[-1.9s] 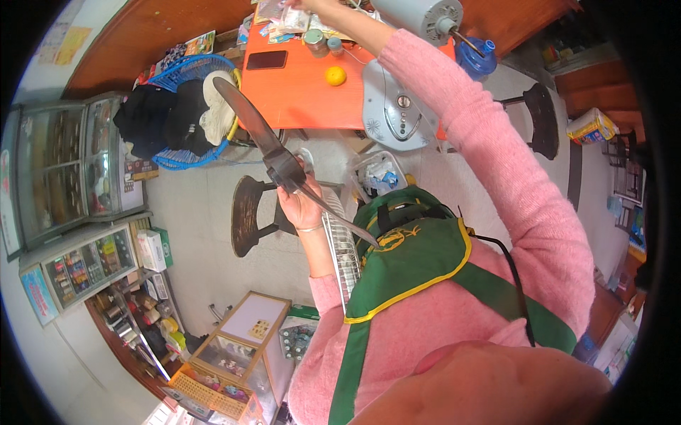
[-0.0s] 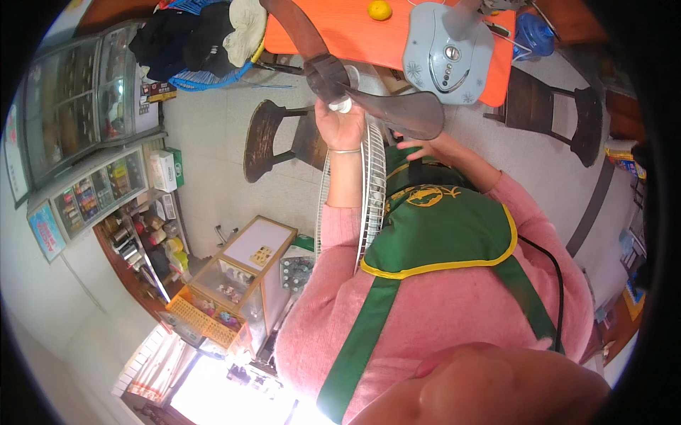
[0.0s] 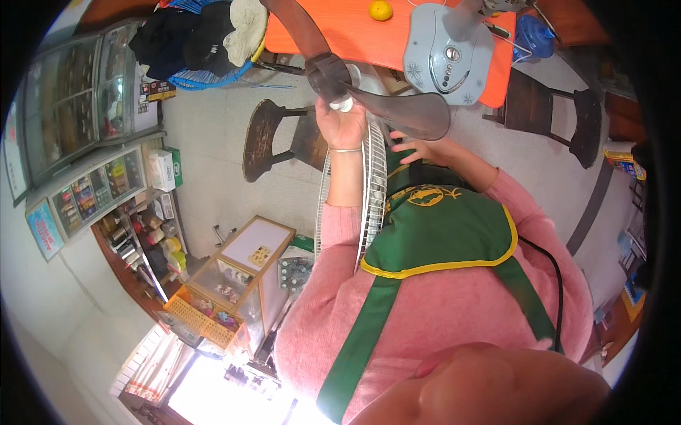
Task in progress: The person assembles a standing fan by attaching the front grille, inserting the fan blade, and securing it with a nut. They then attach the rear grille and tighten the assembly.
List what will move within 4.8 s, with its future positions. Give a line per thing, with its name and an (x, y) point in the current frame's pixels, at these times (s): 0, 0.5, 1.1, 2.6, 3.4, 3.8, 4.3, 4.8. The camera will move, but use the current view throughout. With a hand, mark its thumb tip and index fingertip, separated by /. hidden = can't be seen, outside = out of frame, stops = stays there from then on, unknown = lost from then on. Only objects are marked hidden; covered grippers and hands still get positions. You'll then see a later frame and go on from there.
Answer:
dark translucent fan blade: (328, 78) (297, 92) (239, 126) (339, 209) (362, 208) (365, 200) (375, 177) (416, 142)
front grille with solid center disc: (362, 197) (358, 195) (345, 210) (349, 144) (346, 137) stops
rear grille with open hub: (373, 191) (366, 190) (355, 208) (349, 146) (346, 139) stops
small orange fruit: (380, 11) (380, 11) (380, 11) (380, 11) (380, 11) (314, 5) (305, 9) (305, 9)
grey ring lock nut: (352, 75) (317, 85) (255, 113) (346, 200) (368, 196) hidden hidden hidden
white blade cap nut: (342, 103) (315, 115) (258, 142) hidden hidden hidden (375, 197) (402, 163)
left hand: (322, 92)/(328, 75) (292, 110)/(295, 93) (238, 142)/(236, 128) (338, 215)/(336, 203) (356, 219)/(353, 203) (356, 212)/(355, 195) (360, 191)/(363, 175) (391, 147)/(397, 138)
right hand: (408, 126)/(394, 124) (336, 130)/(360, 145) (357, 151)/(360, 160) (383, 110)/(383, 102) (365, 39)/(361, 17) (320, 12)/outside (332, 36)/(322, 15) (482, 138)/(477, 129)

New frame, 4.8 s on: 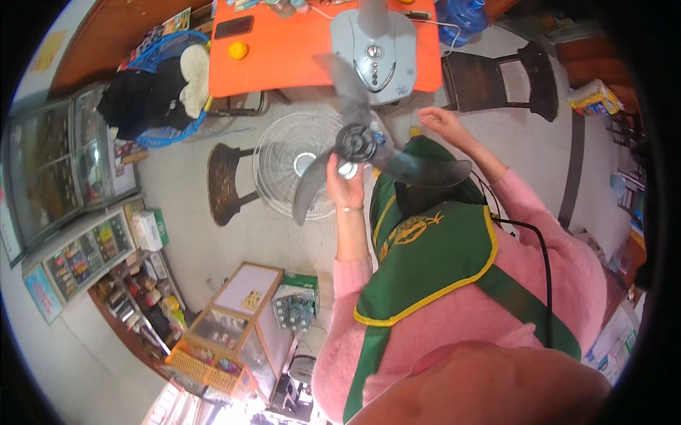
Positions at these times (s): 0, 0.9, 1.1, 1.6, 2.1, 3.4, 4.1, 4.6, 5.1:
dark translucent fan blade: (355, 143) (465, 82) (481, 76) (521, 70) (483, 88) (480, 89) (478, 68) hidden hidden
grey ring lock nut: hidden hidden hidden (454, 76) (421, 54) stops
white blade cap nut: (347, 168) (435, 127) (449, 127) (449, 93) (411, 70) hidden (427, 91) (432, 77) (434, 73)
left hand: (332, 154)/(337, 145) (417, 109)/(419, 102) (435, 109)/(441, 110) (447, 81)/(440, 76) (414, 60)/(410, 57) (422, 81)/(409, 74) (431, 91)/(417, 92) (368, 182)/(361, 187) (348, 200)/(351, 202)
right hand: (423, 120)/(418, 114) (486, 122)/(471, 111) (501, 118)/(488, 107) (514, 97)/(518, 93) (487, 113)/(487, 106) (484, 111)/(490, 104) (432, 96)/(424, 81) (429, 79)/(429, 66) (438, 72)/(443, 53)

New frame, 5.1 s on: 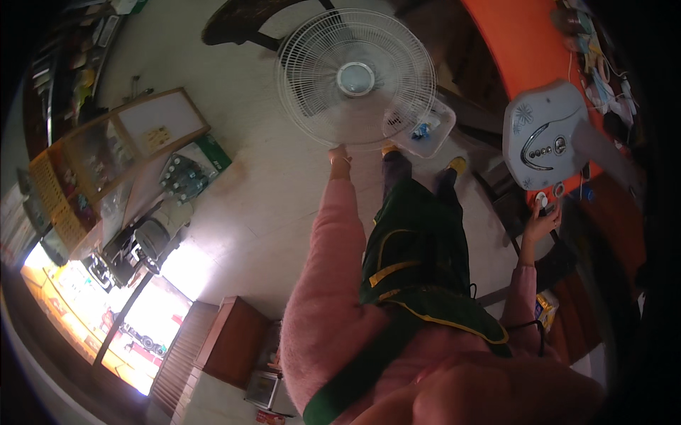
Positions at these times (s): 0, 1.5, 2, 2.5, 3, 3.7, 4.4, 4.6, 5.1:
front grille with solid center disc: (355, 79) (359, 91) (299, 181) (274, 211) (248, 193) (326, 93) (345, 83) (345, 81) (349, 90)
rear grille with open hub: (355, 80) (355, 80) (355, 80) (361, 79) (381, 102) (425, 182) (439, 215) (438, 220) (414, 243)
white plastic grille rim ring: hidden hidden (354, 88) (352, 86) (374, 104) (420, 185) (434, 213) (435, 218) (417, 241)
left hand: (343, 144)/(341, 146) (350, 178)/(337, 158) (316, 258)/(301, 241) (303, 280)/(293, 269) (281, 258)/(271, 249) (332, 161)/(319, 150) (367, 136)/(372, 131) (373, 130)/(378, 125) (355, 150)/(353, 146)
right hand: (541, 199)/(559, 201) (470, 197)/(479, 185) (429, 147)/(436, 137) (414, 110)/(418, 110) (435, 144)/(436, 136) (471, 236)/(472, 224) (483, 245)/(481, 233) (484, 249)/(483, 237) (471, 257)/(468, 247)

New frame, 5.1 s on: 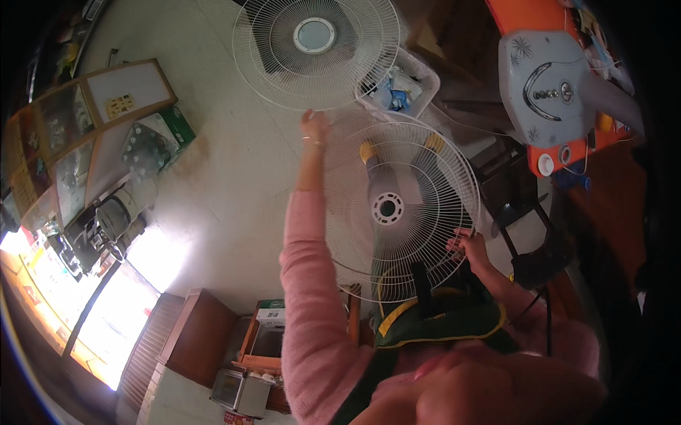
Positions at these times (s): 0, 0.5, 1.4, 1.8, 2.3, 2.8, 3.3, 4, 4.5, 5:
rear grille with open hub: (387, 208) (345, 213) (526, 49) hidden hidden outside hidden hidden hidden hidden
white plastic grille rim ring: (392, 212) (347, 194) (436, 14) hidden hidden outside hidden hidden hidden hidden
left hand: (321, 113)/(319, 109) (245, 173)/(238, 177) unknown
right hand: (460, 243)/(456, 231) (455, 240)/(447, 219) (596, 222)/(603, 173) (523, 222)/(537, 156) unknown

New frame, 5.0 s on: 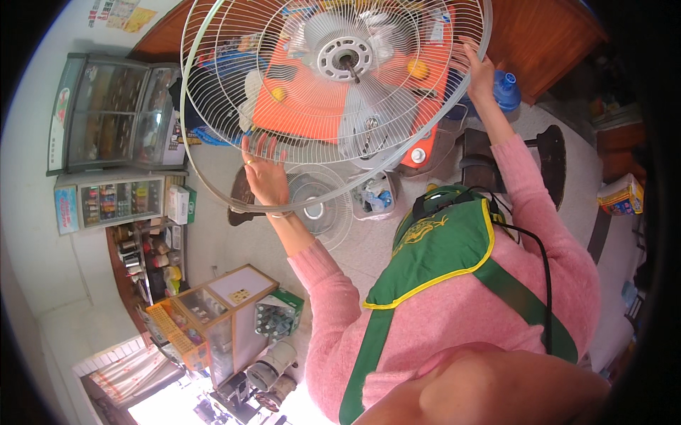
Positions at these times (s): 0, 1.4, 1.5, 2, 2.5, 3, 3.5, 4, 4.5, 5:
white plastic grille rim ring: (335, 85) (330, 81) (330, 81) (331, 78) (330, 72) (331, 68) (334, 70) (359, 108) (400, 143) (343, 135)
left hand: (246, 168)/(246, 137) (248, 159)/(248, 133) (248, 159)/(248, 134) (252, 153)/(252, 130) (245, 140)/(254, 122) (242, 139)/(256, 118) (246, 143)/(257, 122) (236, 195)/(249, 171) (306, 269)/(297, 243) (243, 281)/(242, 262)
right hand: (466, 45)/(462, 39) (454, 41)/(451, 36) (454, 41)/(451, 36) (454, 40)/(451, 35) (454, 36)/(450, 32) (454, 39)/(449, 36) (456, 39)/(452, 35) (458, 41)/(452, 37) (458, 41)/(454, 38) (457, 44)/(454, 29)

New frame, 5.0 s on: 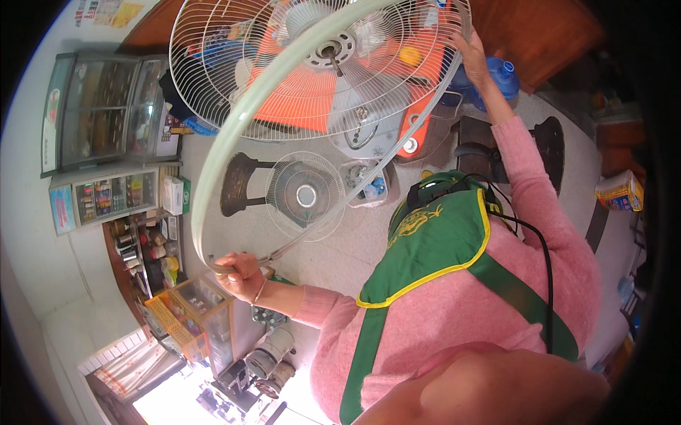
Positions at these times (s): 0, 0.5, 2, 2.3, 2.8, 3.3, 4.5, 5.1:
rear grille with open hub: (330, 48) (328, 49) (330, 48) (330, 48) (330, 48) (330, 48) (330, 48) (344, 39)
white plastic grille rim ring: (330, 130) (335, 205) (550, 153) (531, 154) (511, 147) (509, 150) (518, 142) (518, 142)
grey ring lock nut: (415, 120) (415, 120) (415, 120) (415, 120) (415, 120) (415, 120) (418, 119) (402, 83)
left hand: (232, 282)/(231, 262) (224, 275)/(232, 257) (474, 184)/(481, 171) (469, 191)/(476, 180) (468, 181)/(474, 174) (469, 183)/(474, 172) (350, 160)/(346, 152) (232, 105)/(227, 98)
right hand: (454, 33)/(451, 17) (467, 35)/(455, 15) (592, 180)/(588, 173) (565, 195)/(562, 192) (535, 186)/(537, 186) (538, 185)/(540, 195) (422, 120)/(417, 114) (397, 94)/(406, 73)

